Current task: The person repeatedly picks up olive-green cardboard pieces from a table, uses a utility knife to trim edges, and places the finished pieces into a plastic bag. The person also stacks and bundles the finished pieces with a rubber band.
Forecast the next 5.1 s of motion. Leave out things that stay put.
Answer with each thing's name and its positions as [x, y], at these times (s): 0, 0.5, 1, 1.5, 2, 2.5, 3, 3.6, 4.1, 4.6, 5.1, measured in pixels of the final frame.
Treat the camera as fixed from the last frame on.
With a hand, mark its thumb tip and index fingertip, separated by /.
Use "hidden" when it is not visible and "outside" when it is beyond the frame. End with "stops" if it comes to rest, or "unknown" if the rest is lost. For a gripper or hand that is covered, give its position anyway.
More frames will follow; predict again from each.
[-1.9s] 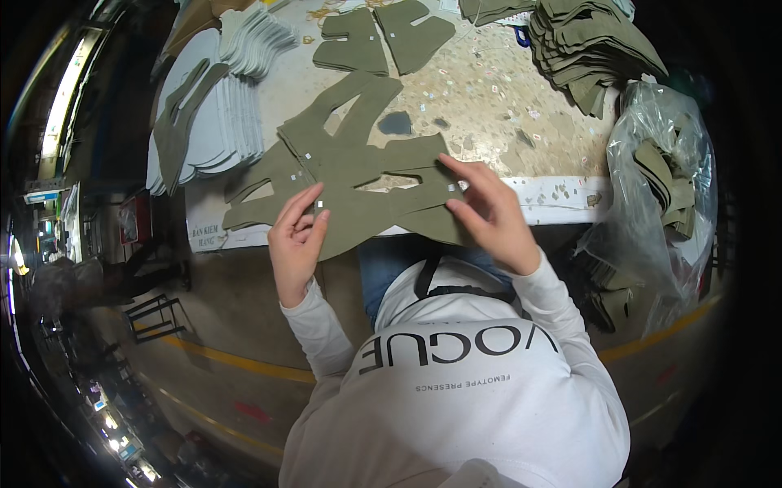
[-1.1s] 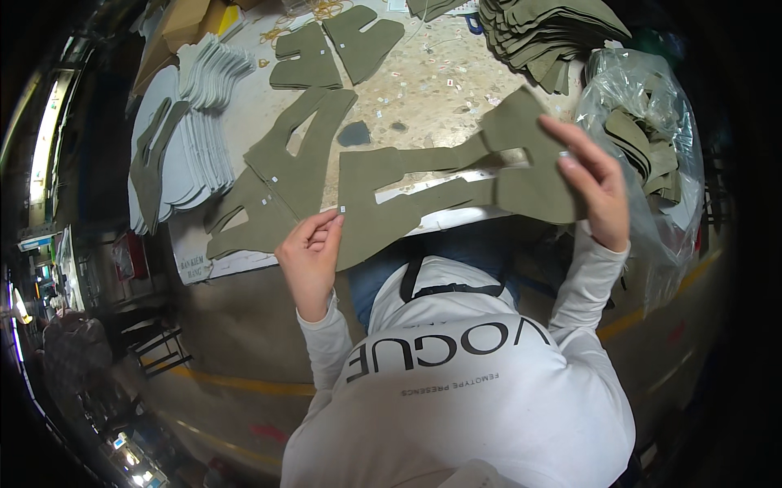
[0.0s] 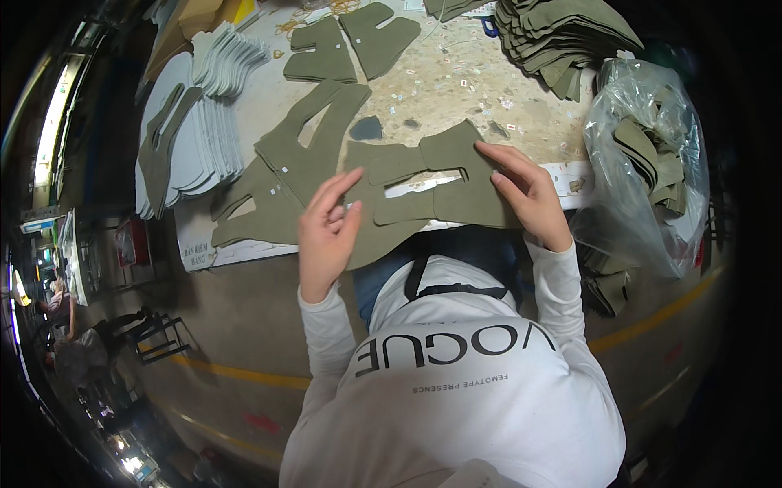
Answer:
olive-green two-pronged piece: [376, 205] [408, 203] [386, 204] [379, 193] [384, 200] [383, 190] [382, 191] [384, 191] [378, 199] [365, 186] [367, 185]
blue thread snips: [490, 26] [490, 26] [490, 26] [503, 48] [516, 74] [475, 116] [436, 135] [485, 114] [426, 175] [403, 193] [410, 191]
left hand: [355, 207]/[354, 173] [354, 236]/[362, 169] [360, 221]/[358, 177] [356, 152]/[354, 121] [411, 152]/[407, 134] [401, 129]/[404, 119] [400, 128]/[399, 116] [397, 129]/[398, 119] [373, 192]/[371, 177] [368, 205]/[336, 170] [371, 205]/[332, 171]
right hand: [496, 179]/[481, 146] [504, 177]/[497, 151] [505, 179]/[494, 150] [485, 28]/[485, 29] [530, 61]/[542, 63] [490, 137]/[483, 116] [446, 152]/[442, 125] [497, 127]/[482, 100] [408, 187]/[429, 183] [391, 205]/[416, 197] [396, 202]/[423, 196]

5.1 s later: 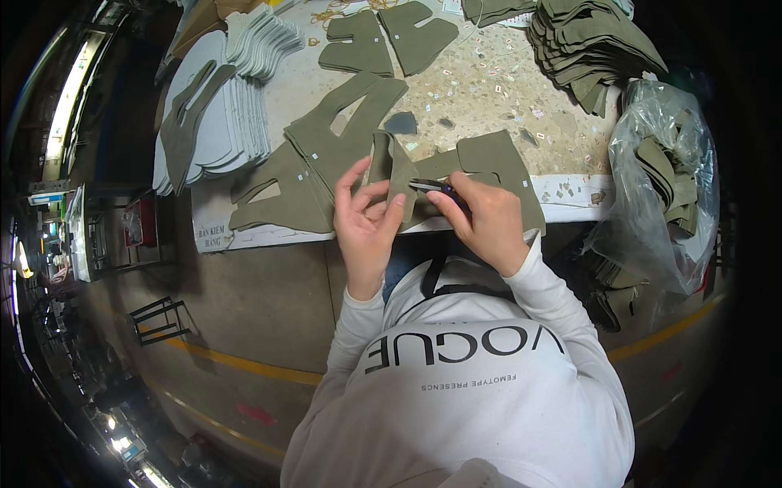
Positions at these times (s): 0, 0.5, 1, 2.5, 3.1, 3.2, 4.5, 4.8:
olive-green two-pronged piece: [398, 178] [414, 185] [405, 183] [389, 208] [318, 215] [319, 214] [408, 191] [411, 195]
olive-green two-pronged piece: [503, 168] [503, 168] [503, 168] [486, 170] [515, 175] [514, 176] [504, 178] [535, 167]
blue thread snips: [440, 189] [511, 147] [573, 114] stops
left hand: [401, 199]/[363, 161] [404, 199]/[384, 157] [384, 202]/[363, 178] [357, 209]/[353, 185] [304, 228]/[294, 179] [303, 229]/[292, 175] [383, 205]/[385, 163] [387, 208]/[387, 166]
right hand: [427, 198]/[452, 195] [492, 152]/[504, 143] [551, 160]/[548, 122] [506, 173]/[489, 139] [539, 176]/[533, 148] [538, 180]/[531, 154] [525, 187]/[517, 152] [559, 173]/[546, 139]

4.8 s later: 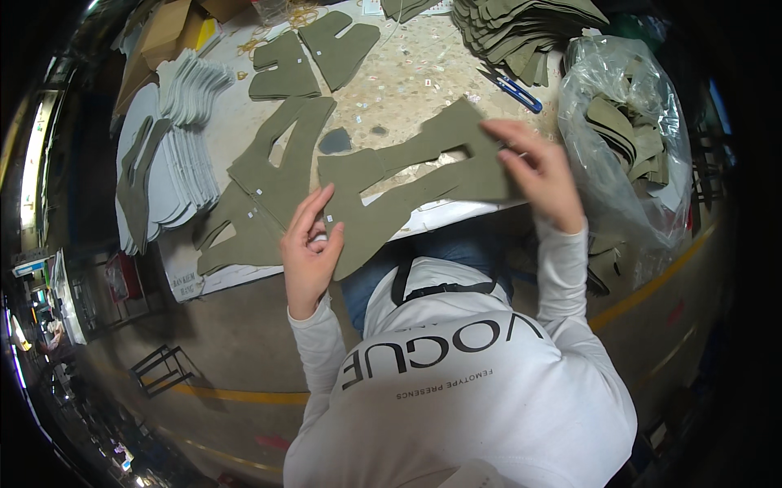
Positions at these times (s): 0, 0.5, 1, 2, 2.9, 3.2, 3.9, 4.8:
olive-green two-pronged piece: [359, 210] [362, 223] [354, 269] hidden hidden hidden hidden hidden
olive-green two-pronged piece: [481, 154] [385, 167] [369, 182] [387, 204] [379, 211] [373, 214] stops
blue thread snips: [513, 90] [513, 90] [513, 90] [494, 83] [425, 179] [418, 181] [413, 183] [415, 173]
left hand: [339, 228]/[330, 187] [341, 234]/[334, 192] [334, 232]/[317, 192] [385, 164]/[382, 146] [397, 193]/[391, 185] stops
right hand: [507, 155]/[486, 123] [406, 204]/[379, 162] [359, 247]/[341, 206] [499, 93]/[498, 74] [416, 165]/[447, 198] [410, 168]/[447, 199] [406, 171]/[443, 200] [414, 162]/[443, 198]

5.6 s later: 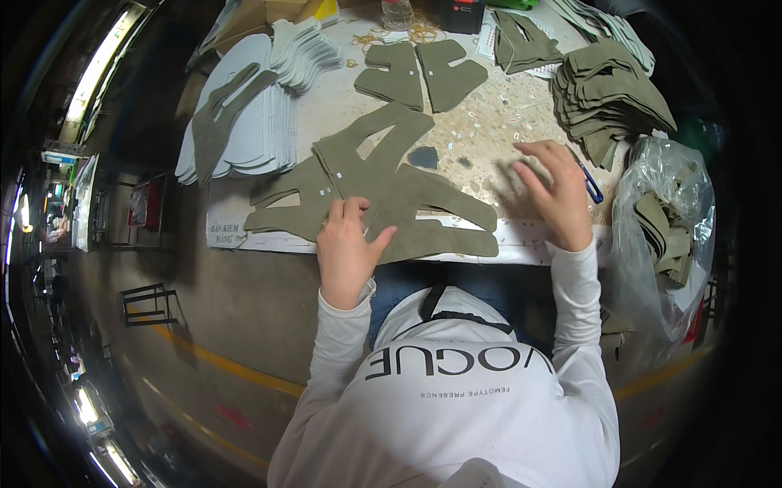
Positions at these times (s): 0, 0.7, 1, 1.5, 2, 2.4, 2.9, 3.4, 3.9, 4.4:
olive-green two-pronged piece: [403, 210] [415, 215] [417, 212] [204, 97] [220, 115] stops
olive-green two-pronged piece: [354, 161] [354, 161] [354, 161] [354, 161] [354, 161] [354, 161] [357, 163] [401, 212] [494, 208] [484, 198]
left hand: [389, 226]/[366, 213] [401, 235]/[391, 205] [388, 212]/[428, 179] [194, 132]/[188, 107] [202, 148]/[189, 126] [338, 183]/[324, 182] [362, 191]/[346, 189] [401, 232]/[370, 178] [476, 234]/[475, 181] [477, 227]/[478, 179]
right hand: [522, 166]/[524, 146] [525, 167]/[522, 156] [529, 171]/[525, 162] [527, 175]/[523, 167] [530, 175]/[525, 166] [526, 186]/[521, 179] [524, 189]/[519, 182] [442, 191]/[390, 196] [587, 178]/[553, 154] [490, 203]/[504, 164]

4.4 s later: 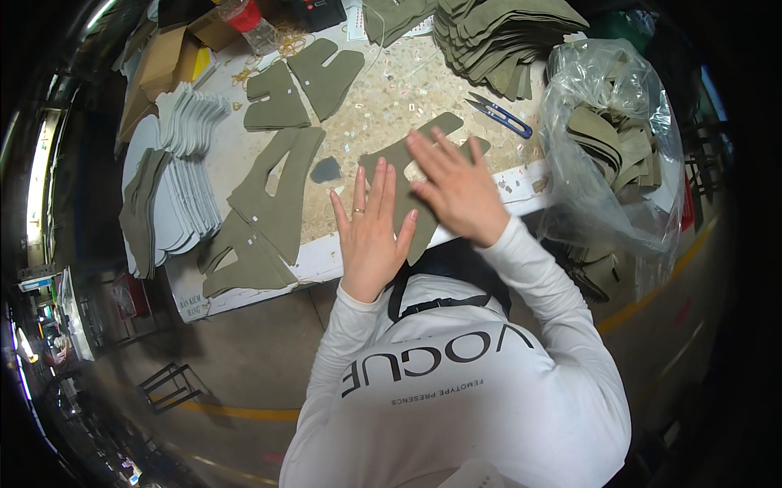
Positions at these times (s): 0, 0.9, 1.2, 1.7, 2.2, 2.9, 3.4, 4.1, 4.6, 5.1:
blue thread snips: [502, 116] [502, 116] [486, 112] [475, 178] [478, 174] [467, 178] [483, 170] [497, 144] [507, 126] [507, 126]
olive-green two-pronged piece: [403, 183] [412, 193] [412, 193] [418, 170] [417, 172] [419, 171] [420, 173] [412, 191] [410, 189] [404, 182]
left hand: [409, 214]/[389, 167] [304, 266]/[297, 248] [446, 184]/[433, 172] [440, 175]/[435, 167] [437, 175]/[433, 167] [439, 173]/[437, 169] [443, 177]/[439, 163] [423, 266]/[422, 238] [288, 285]/[271, 267] [209, 266]/[206, 257]
right hand: [413, 186]/[412, 141] [477, 180]/[475, 157] [491, 123]/[491, 106] [460, 183]/[471, 168] [458, 176]/[472, 169] [451, 182]/[464, 175] [465, 165]/[472, 165] [478, 134]/[484, 98] [426, 185]/[411, 158] [421, 251]/[408, 221]

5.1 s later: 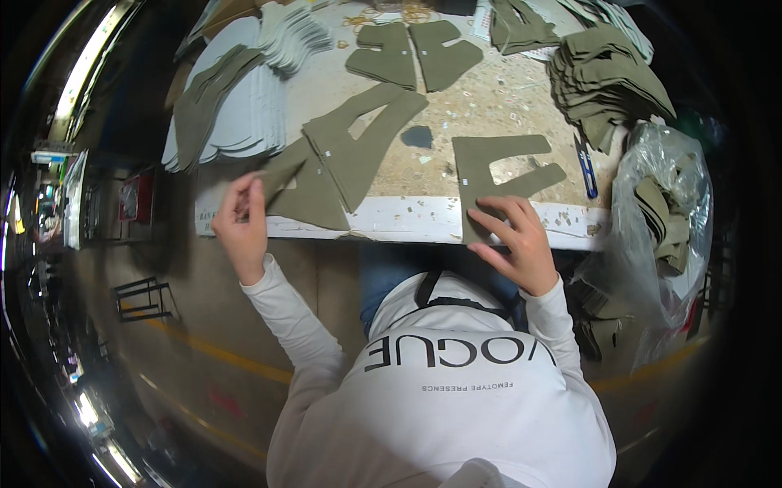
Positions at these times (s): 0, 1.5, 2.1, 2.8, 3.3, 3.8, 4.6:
olive-green two-pronged piece: [486, 178] [492, 202] [436, 208] [564, 143] [509, 171] [507, 201] [509, 206]
olive-green two-pronged piece: [303, 185] [418, 188] [386, 156] [425, 209] [419, 210] stops
left hand: [259, 182]/[260, 173] [473, 182]/[478, 152] [376, 177]/[356, 140] [410, 225]/[375, 180] [452, 251]/[469, 256] [464, 260]/[476, 259] [460, 269]/[467, 274]
right hand: [476, 247]/[477, 214] [501, 241]/[496, 224] [433, 220]/[436, 160] [577, 162]/[597, 111] [500, 211]/[502, 187] [501, 247]/[500, 224] [550, 209]/[543, 172]

